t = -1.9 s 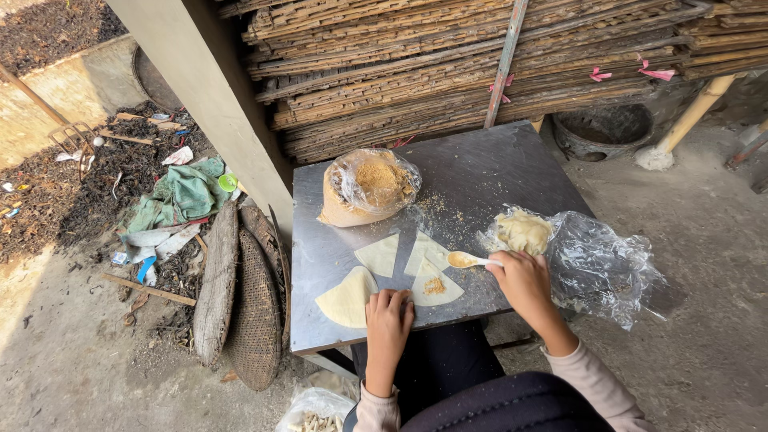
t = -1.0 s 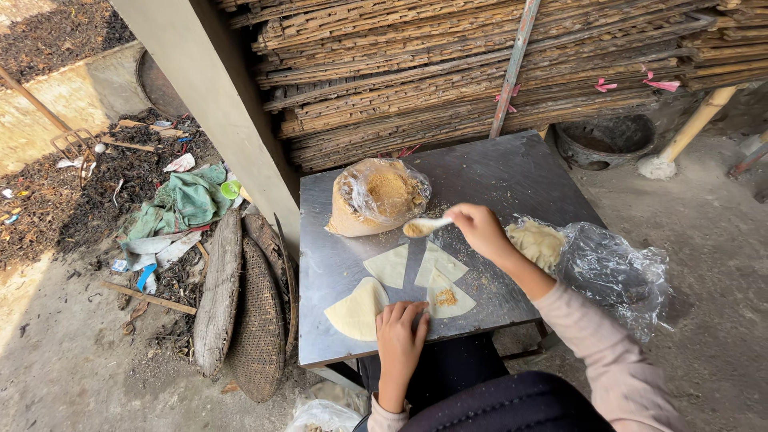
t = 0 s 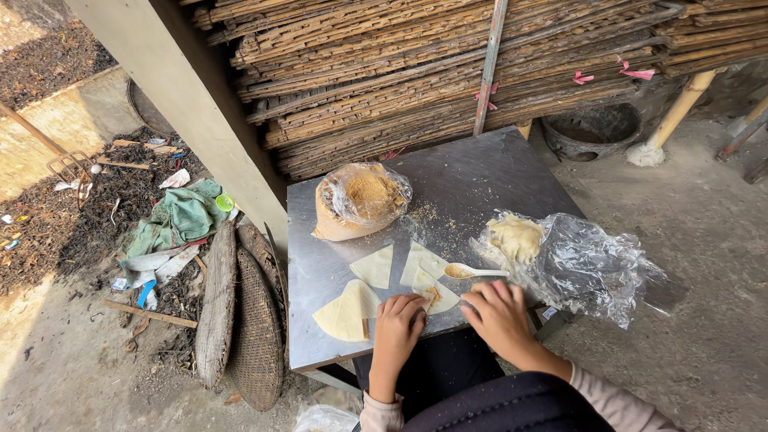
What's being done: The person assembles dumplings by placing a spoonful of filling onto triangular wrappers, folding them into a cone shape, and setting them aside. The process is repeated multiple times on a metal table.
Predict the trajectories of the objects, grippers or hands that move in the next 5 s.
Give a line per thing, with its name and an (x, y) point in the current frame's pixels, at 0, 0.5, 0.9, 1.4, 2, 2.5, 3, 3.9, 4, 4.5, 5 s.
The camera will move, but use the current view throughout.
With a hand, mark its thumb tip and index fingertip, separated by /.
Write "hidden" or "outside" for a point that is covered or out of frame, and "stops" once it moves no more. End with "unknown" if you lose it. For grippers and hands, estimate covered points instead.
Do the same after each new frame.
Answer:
triangular dough wrapper: (434, 294) (426, 292) (421, 292) (419, 288) (423, 290) (425, 289) (426, 290) (423, 288) stops
left hand: (422, 314)/(424, 301) (420, 297)/(418, 294) (426, 300)/(422, 294) (419, 292)/(417, 286) (423, 299)/(417, 281) (426, 308)/(412, 296) (425, 310)/(422, 298) (420, 299)/(418, 294) (419, 290)/(417, 288) (424, 295)/(421, 288) (420, 287)/(418, 284)
right hand: (462, 309)/(466, 294) (431, 310)/(429, 290) (427, 291)/(427, 287) (425, 294)/(423, 286) (433, 298)/(429, 286) (444, 299)/(446, 287) (439, 309)/(441, 300) (434, 307)/(431, 291) (428, 288)/(427, 283) stops

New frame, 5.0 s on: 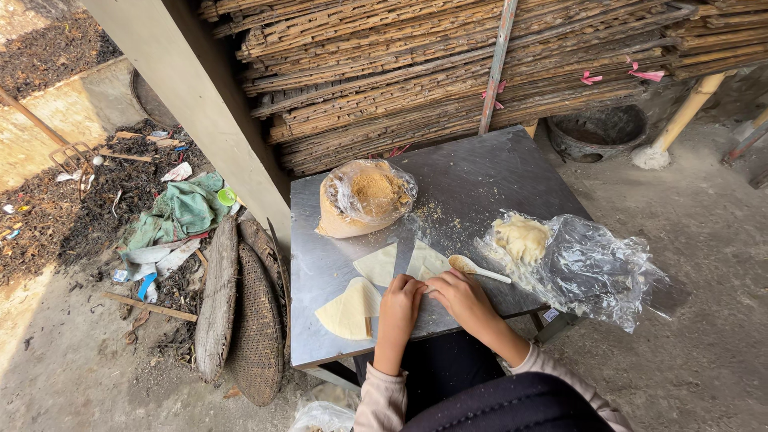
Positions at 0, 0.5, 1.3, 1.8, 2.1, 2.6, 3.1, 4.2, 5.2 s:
white plastic spoon: (475, 269) (475, 269) (475, 269) (475, 269) (475, 269) (475, 269) (475, 269) (449, 264) (388, 179)
triangular dough wrapper: (425, 286) (426, 282) (419, 277) (420, 281) (421, 279) (422, 278) (416, 267) hidden hidden
left hand: (425, 287)/(422, 284) (425, 286)/(422, 278) (421, 283)/(419, 273) (418, 283)/(417, 272) (418, 284)/(415, 272) (419, 287)/(417, 286) (419, 288)/(415, 289) outside/(302, 420) (409, 283)/(414, 273)
right hand: (433, 293)/(430, 281) (434, 286)/(432, 282) (434, 280)/(428, 275) (428, 280)/(424, 270) (429, 275)/(423, 265) (439, 280)/(423, 261) (424, 265)/(425, 255) (480, 265)/(479, 259) (412, 170)/(409, 172)

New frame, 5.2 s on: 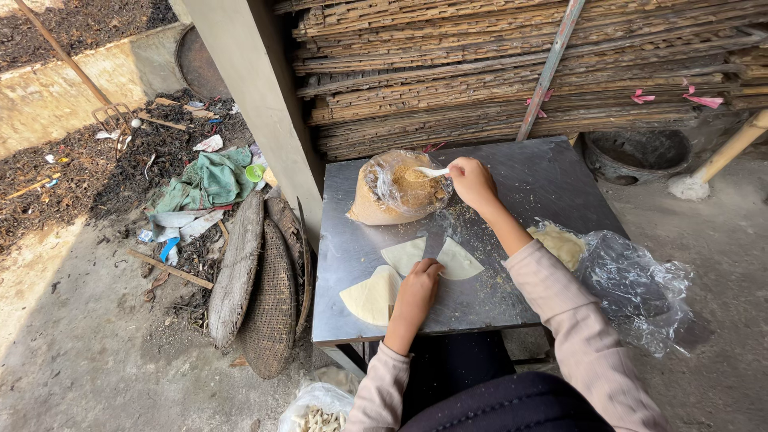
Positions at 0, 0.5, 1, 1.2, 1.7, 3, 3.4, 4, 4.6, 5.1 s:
white plastic spoon: (430, 172) (475, 260) (476, 297) (474, 297) (477, 299) (503, 282) stops
triangular dough wrapper: (456, 260) (457, 280) (450, 298) (452, 298) (451, 299) (443, 293) (441, 288) (440, 284) stops
left hand: (437, 278)/(442, 269) (445, 298)/(444, 293) (434, 318)/(431, 316) (434, 319)/(435, 313) (441, 319)/(441, 313) (440, 312)/(438, 307) (441, 303)/(438, 296) (435, 297)/(433, 292) (438, 295)/(435, 288) (433, 292)/(433, 286)
right hand: (452, 166)/(449, 169) (496, 255)/(495, 258) (482, 294)/(480, 291) (484, 295)/(483, 291) (488, 296)/(486, 292) (448, 322)/(448, 300) (446, 298)/(446, 295) (443, 302)/(442, 295) (449, 303)/(442, 286) (444, 296)/(440, 284)

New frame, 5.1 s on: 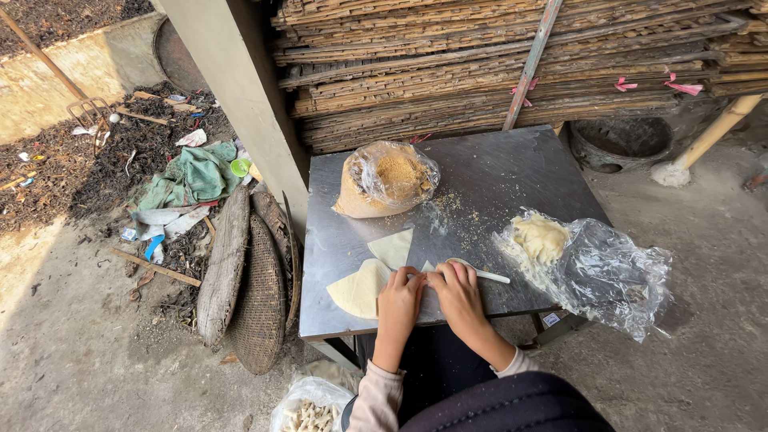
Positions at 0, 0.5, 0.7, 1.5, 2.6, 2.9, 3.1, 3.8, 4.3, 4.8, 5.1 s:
white plastic spoon: (480, 272) (480, 272) (480, 272) (480, 272) (480, 272) (480, 272) (480, 272) (480, 272) (480, 272) (480, 272) (497, 253)
triangular dough wrapper: (394, 247) (394, 247) (394, 247) (394, 247) (392, 245) (417, 243) (419, 217) (425, 248) (426, 219) (423, 247) (431, 248)
left hand: (424, 282)/(423, 276) (424, 279)/(424, 266) (424, 277)/(423, 263) (428, 270)/(424, 253) (314, 373)/(308, 364) (337, 332)/(334, 332) (356, 309)/(351, 300) (360, 311)/(359, 296) (363, 296)/(360, 292) (366, 299)/(361, 286) (403, 290)/(404, 277)
right hand: (434, 285)/(430, 274) (436, 278)/(429, 264) (438, 278)/(429, 265) (449, 266)/(449, 248) (407, 255)/(408, 253) (432, 232)/(428, 229) (431, 213)/(428, 209) (452, 253)/(444, 255) (436, 216)/(434, 212) (432, 262)/(431, 258) (497, 246)/(500, 244)

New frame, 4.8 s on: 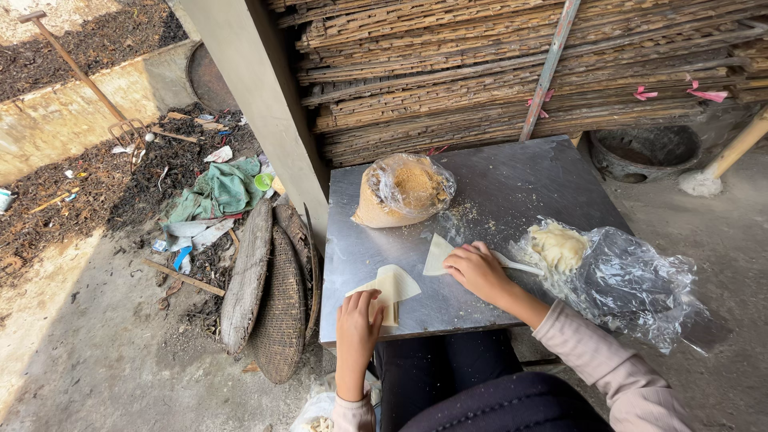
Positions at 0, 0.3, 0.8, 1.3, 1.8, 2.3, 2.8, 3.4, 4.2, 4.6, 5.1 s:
white plastic spoon: (510, 263) (506, 258) (493, 254) (455, 285) (486, 264) stops
triangular dough wrapper: (438, 256) (445, 257) (450, 262) (444, 283) (448, 289) (442, 284) (436, 276) (436, 276) (433, 272) (431, 271) (425, 272)
left hand: (382, 306)/(377, 293) (418, 298)/(419, 285) (436, 280)/(435, 276) (431, 304)/(430, 299) (437, 302)/(440, 285) (443, 310)/(442, 299) (437, 289)/(436, 285) (435, 290)/(431, 286) (430, 288)/(428, 276) (428, 288)/(425, 274) (431, 287)/(427, 269)
right hand: (447, 272)/(446, 267) (513, 255)/(516, 254) (500, 257)/(499, 260) (473, 297)/(462, 284) (495, 277)/(496, 267) (457, 301)/(453, 287) (444, 288)/(443, 285) (445, 291)/(440, 287) (443, 282)/(433, 271) (435, 280)/(431, 267) (446, 278)/(432, 259)

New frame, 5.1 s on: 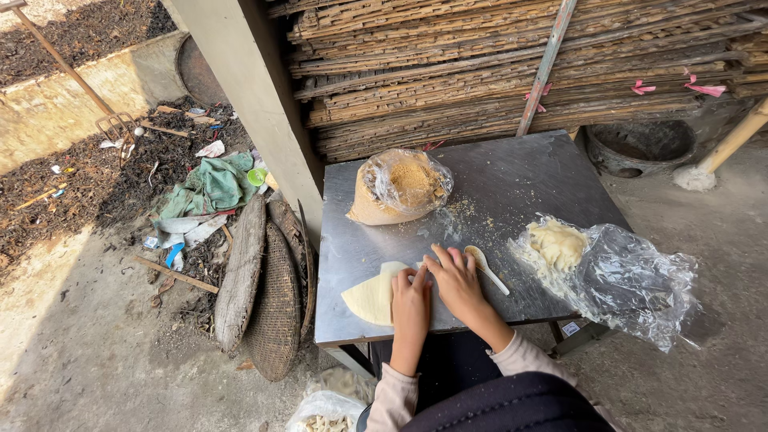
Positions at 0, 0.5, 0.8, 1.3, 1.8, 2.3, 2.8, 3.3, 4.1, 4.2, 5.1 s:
white plastic spoon: (484, 268) (481, 264) (503, 257) (507, 267) (507, 267) (507, 267) (507, 267) (507, 267) hidden hidden hidden
triangular dough wrapper: (421, 269) (433, 260) (382, 351) hidden hidden hidden hidden hidden hidden hidden hidden
triangular dough wrapper: (391, 272) (391, 272) (391, 272) (389, 267) (433, 245) (428, 242) (431, 229) (439, 242) (450, 236) (450, 236) hidden
plastic bag of rolled dumplings: (324, 415) (324, 415) (324, 415) (324, 415) (324, 415) (324, 415) (324, 415) (324, 415) (324, 415) (324, 415) (220, 352)
left hand: (427, 284)/(423, 266) (430, 263)/(428, 252) (377, 367)/(374, 352) (323, 394)/(313, 384) (371, 360)/(368, 348) (368, 349)/(370, 339) (356, 356)/(357, 344) (319, 377)/(320, 375) (332, 405)/(321, 396) (320, 406)/(312, 398) (271, 431)/(273, 429)
right hand: (442, 275)/(429, 255) (491, 287)/(494, 267) (516, 275)/(523, 255) (402, 291)/(402, 274) (458, 239)/(460, 237) (441, 247)/(441, 248) (448, 231)/(451, 232) (440, 264)/(441, 258) (377, 358)/(367, 350) (391, 342)/(387, 344) (411, 351)/(408, 354)

